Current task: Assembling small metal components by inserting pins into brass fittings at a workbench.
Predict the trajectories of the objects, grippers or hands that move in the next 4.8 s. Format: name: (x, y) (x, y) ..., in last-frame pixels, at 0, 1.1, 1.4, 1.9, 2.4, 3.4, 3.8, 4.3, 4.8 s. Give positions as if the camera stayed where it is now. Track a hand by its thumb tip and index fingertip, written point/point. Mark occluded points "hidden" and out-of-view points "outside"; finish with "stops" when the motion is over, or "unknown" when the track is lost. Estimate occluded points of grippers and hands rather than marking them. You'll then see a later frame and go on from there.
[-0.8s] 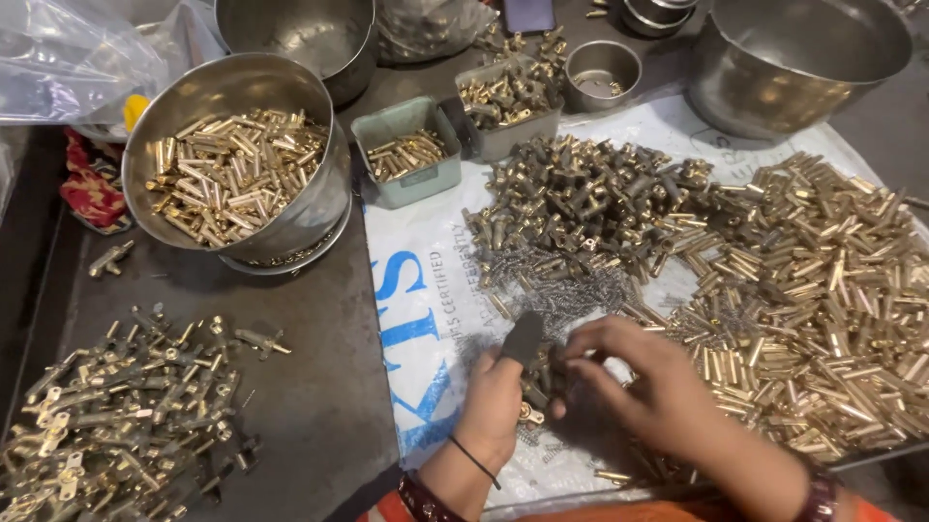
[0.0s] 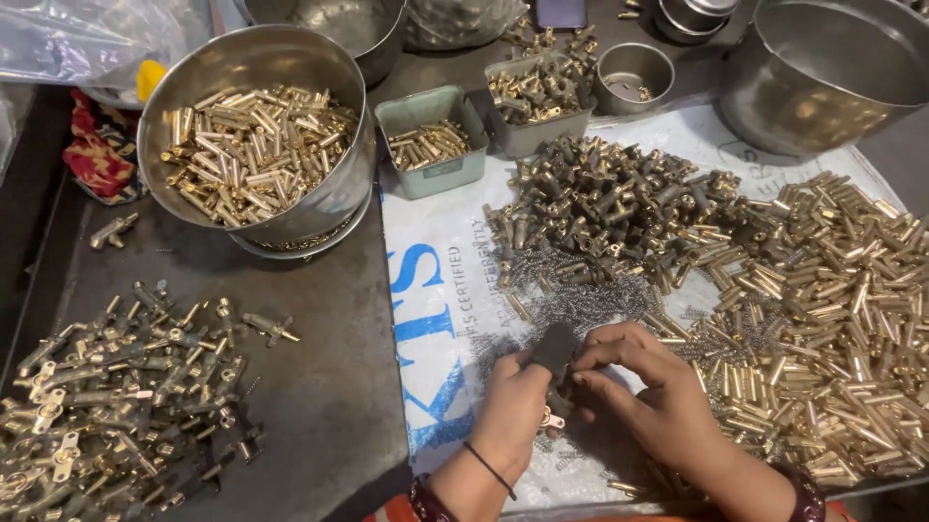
bunch of brass fittings: (553, 400) (541, 345) (553, 329) (559, 334) (571, 353) (550, 337) (578, 352) (585, 355) (569, 387)
dark brass fitting: hidden (779, 242) (673, 268) (636, 301) (599, 333) hidden hidden hidden hidden
left hand: (548, 357)/(569, 367) (552, 301)/(568, 312) (584, 342)/(598, 304) (586, 347)/(592, 320) (588, 372)/(596, 334) (564, 342)/(579, 315) (592, 364)/(591, 330) (583, 382)/(601, 351) (590, 352)/(605, 368)
right hand: (586, 383)/(585, 364) (745, 246)/(766, 224) (687, 286)/(684, 261) (683, 300)/(704, 293) (631, 334)/(620, 317) (716, 275)/(722, 270) (627, 327)/(613, 313) (636, 330)/(624, 310) (626, 369)/(616, 332)

